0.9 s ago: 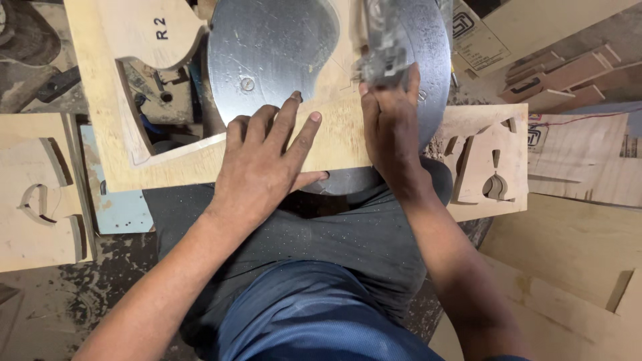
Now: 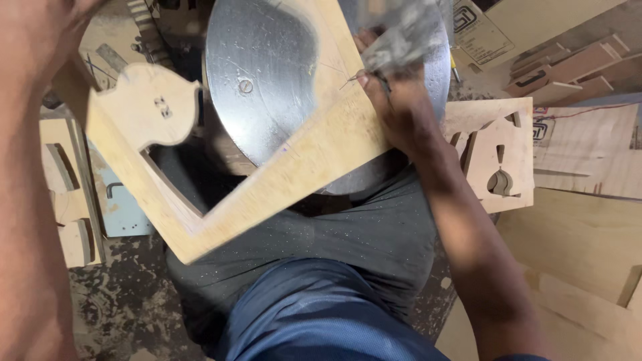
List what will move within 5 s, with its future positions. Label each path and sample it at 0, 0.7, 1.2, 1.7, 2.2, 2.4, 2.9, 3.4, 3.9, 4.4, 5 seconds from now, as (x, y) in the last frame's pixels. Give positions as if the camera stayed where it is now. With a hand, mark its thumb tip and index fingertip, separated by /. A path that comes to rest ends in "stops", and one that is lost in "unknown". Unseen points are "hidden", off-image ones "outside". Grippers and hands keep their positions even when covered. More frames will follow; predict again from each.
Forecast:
plywood board with large cutout marked R2: (336, 120) (371, 121) (368, 120) (367, 118) (362, 120) (333, 119) (326, 110) (313, 117) (338, 132) (335, 114) (336, 104)
left hand: outside (163, 192)/(141, 162) (156, 177)/(123, 146) (155, 180)/(125, 145) (143, 180)/(81, 146) (96, 69)/(5, 5) (304, 123)/(287, 88) (279, 102)/(279, 85) (301, 149)/(278, 94) (300, 129)/(294, 73) (302, 124)/(291, 65)
right hand: (368, 77)/(361, 70) (367, 47)/(394, 13) (359, 51)/(390, 11) (416, 16)/(394, 9) (377, 77)/(371, 75) (368, 96)/(363, 80) (350, 134)/(352, 102) (328, 173)/(330, 143) (385, 121)/(398, 84) (364, 115)/(387, 75) (380, 89)/(386, 62)

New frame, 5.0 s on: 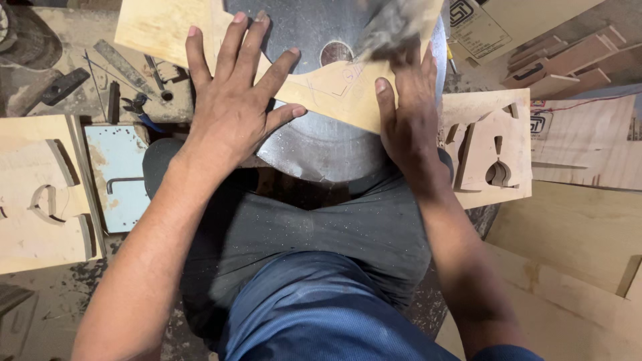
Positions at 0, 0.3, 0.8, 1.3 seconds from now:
right hand: (383, 79)/(389, 53) (382, 73)/(384, 50) (383, 84)/(398, 42) (382, 73)/(401, 32)

